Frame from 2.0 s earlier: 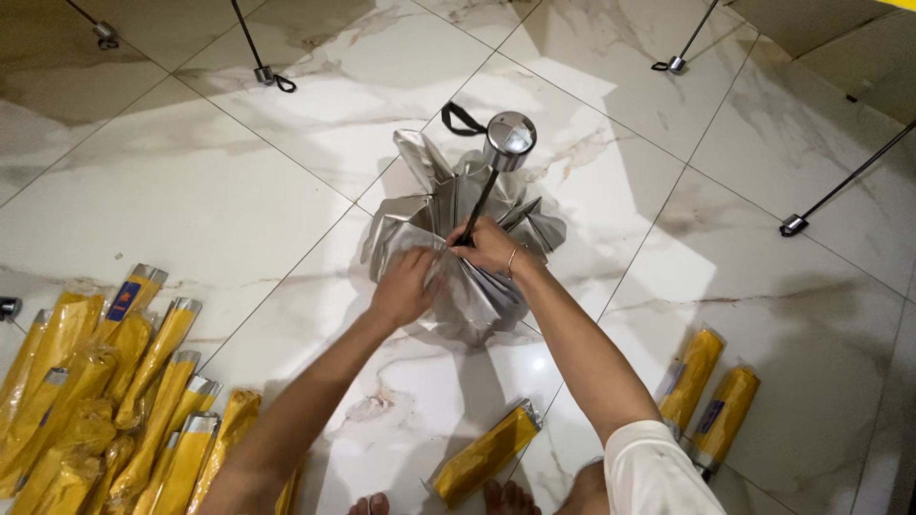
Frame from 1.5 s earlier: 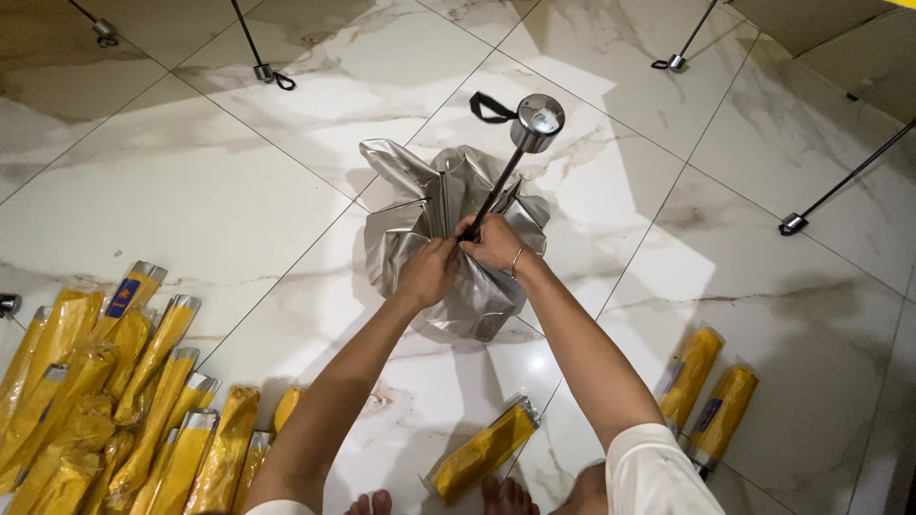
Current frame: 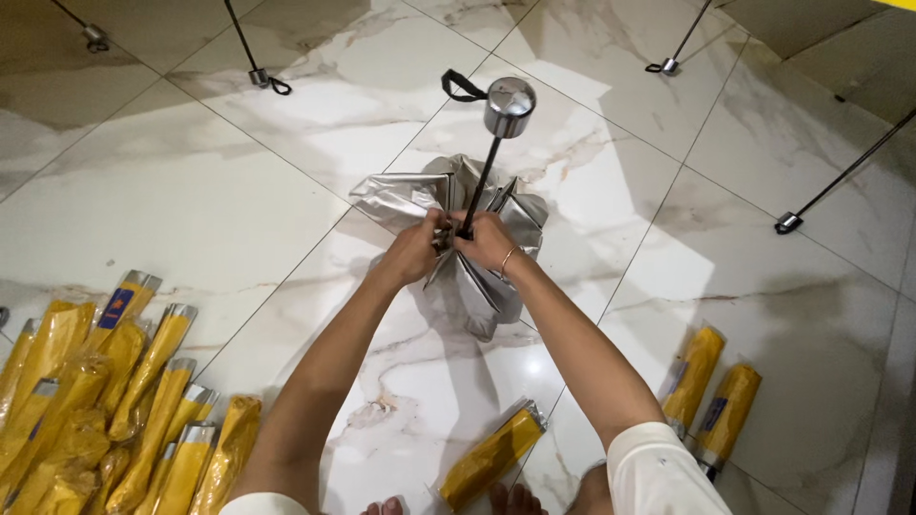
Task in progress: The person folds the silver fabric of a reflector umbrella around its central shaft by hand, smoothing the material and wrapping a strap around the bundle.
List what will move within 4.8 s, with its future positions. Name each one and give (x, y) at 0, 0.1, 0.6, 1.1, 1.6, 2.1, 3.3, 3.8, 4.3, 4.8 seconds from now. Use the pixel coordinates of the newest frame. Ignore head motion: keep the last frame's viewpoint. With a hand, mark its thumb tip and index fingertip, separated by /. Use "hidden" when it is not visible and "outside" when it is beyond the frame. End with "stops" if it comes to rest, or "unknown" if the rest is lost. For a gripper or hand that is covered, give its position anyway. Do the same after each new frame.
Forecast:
left hand: (428, 251)/(439, 224) (428, 254)/(442, 229) (383, 254)/(388, 237) (389, 268)/(405, 250) (386, 269)/(394, 257) (395, 294)/(389, 270) (382, 259)/(393, 244) (393, 266)/(404, 254) (412, 288)/(404, 290) (426, 267)/(427, 236)
right hand: (450, 241)/(444, 222) (449, 240)/(445, 227) (448, 237)/(448, 232) (457, 234)/(455, 230) (465, 239)/(463, 233) (473, 237)/(472, 230) (460, 235)/(460, 230) (460, 236)/(460, 229) (463, 239)/(462, 233) (459, 250)/(458, 242)

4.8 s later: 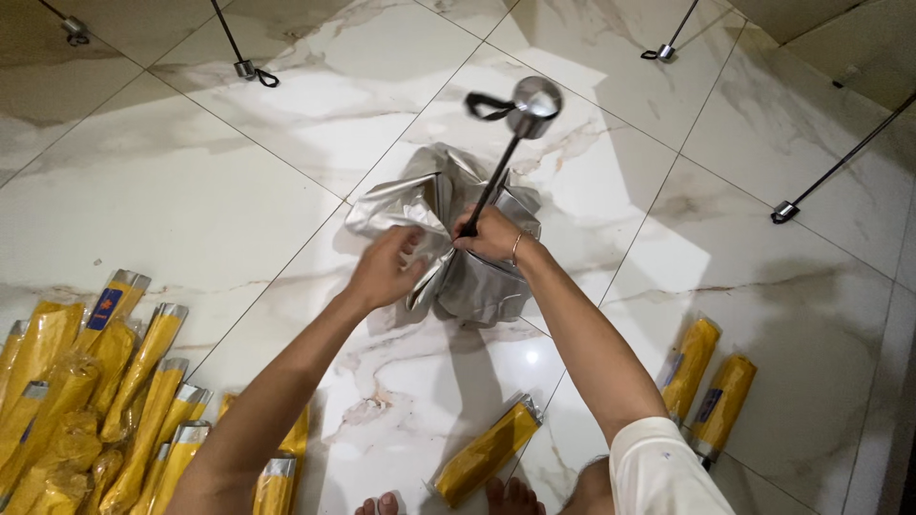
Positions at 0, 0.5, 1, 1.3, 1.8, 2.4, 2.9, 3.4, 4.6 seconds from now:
silver folding umbrella with black shaft and chrome handle: (459, 227) (451, 234) (452, 235) (448, 237) (445, 237) (444, 240) (446, 239) (456, 236) (459, 232)
left hand: (421, 264)/(421, 232) (453, 262)/(448, 249) (441, 263)/(443, 244) (383, 234)/(386, 214) (427, 240)/(428, 229) (431, 271)/(432, 244) (428, 282)/(437, 247) (406, 271)/(409, 266) (401, 261)/(409, 270)
right hand: (455, 246)/(454, 238) (454, 254)/(451, 246) (448, 249)/(449, 240) (450, 257)/(447, 248) (436, 259)/(426, 232) (439, 256)/(423, 233) (441, 255)/(424, 229) (458, 248)/(450, 222) (466, 247)/(457, 223)

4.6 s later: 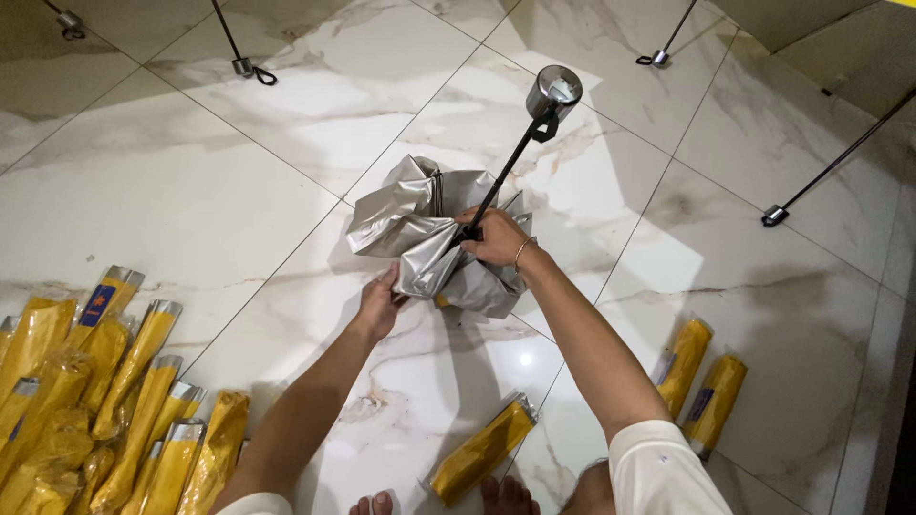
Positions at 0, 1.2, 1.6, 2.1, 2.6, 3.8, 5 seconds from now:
left hand: (399, 259)/(407, 268) (424, 282)/(412, 266) (428, 280)/(412, 265) (426, 285)/(414, 281) (414, 272)/(409, 281) (412, 291)/(407, 284) (417, 299)/(422, 277)

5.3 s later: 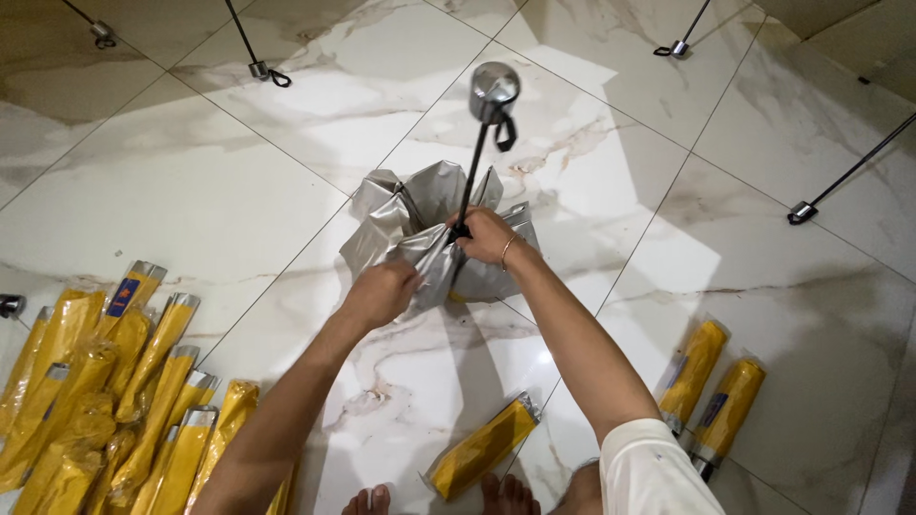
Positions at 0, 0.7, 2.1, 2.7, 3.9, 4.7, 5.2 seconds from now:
left hand: (417, 279)/(412, 283) (414, 294)/(426, 292) (418, 304)/(433, 285) (401, 278)/(431, 267) (427, 297)/(432, 288) (446, 284)/(454, 237) (434, 291)/(421, 283)
right hand: (460, 241)/(450, 228) (460, 242)/(452, 226) (459, 238)/(450, 225) (462, 238)/(455, 225) (461, 233)/(453, 217) (448, 233)/(444, 225) (453, 224)/(451, 220)

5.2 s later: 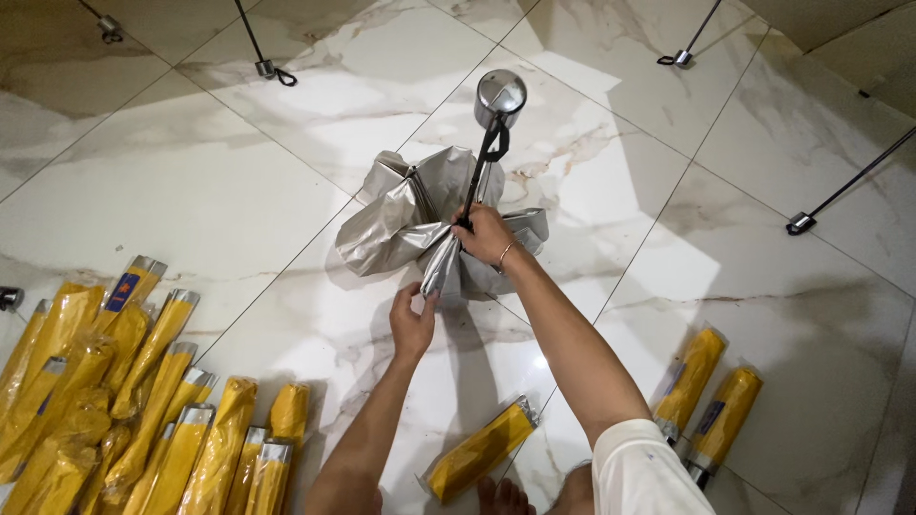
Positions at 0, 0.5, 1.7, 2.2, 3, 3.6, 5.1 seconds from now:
left hand: (435, 294)/(422, 285) (469, 301)/(436, 283) (427, 286)/(416, 269) (430, 311)/(422, 296) (436, 295)/(424, 271) (446, 302)/(441, 287) (432, 277)/(433, 274)

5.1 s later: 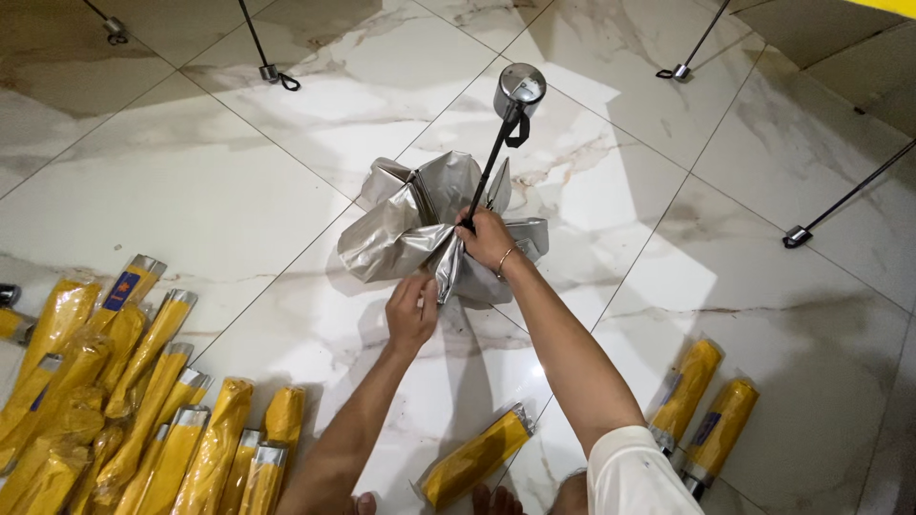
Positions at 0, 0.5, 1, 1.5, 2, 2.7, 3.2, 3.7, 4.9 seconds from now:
left hand: (432, 281)/(434, 278) (434, 319)/(453, 285) (432, 302)/(429, 293) (417, 268)/(415, 256) (440, 318)/(415, 277) (430, 269)/(429, 237) (450, 264)/(455, 231) (442, 275)/(455, 248) (446, 298)/(428, 256)
right hand: (457, 229)/(456, 223) (456, 229)/(455, 224) (461, 224)/(461, 219) (472, 220)/(472, 216) (481, 217)/(482, 215) (475, 224)/(475, 217) (458, 239)/(458, 223) (456, 235)/(456, 230) (458, 229)/(461, 226)

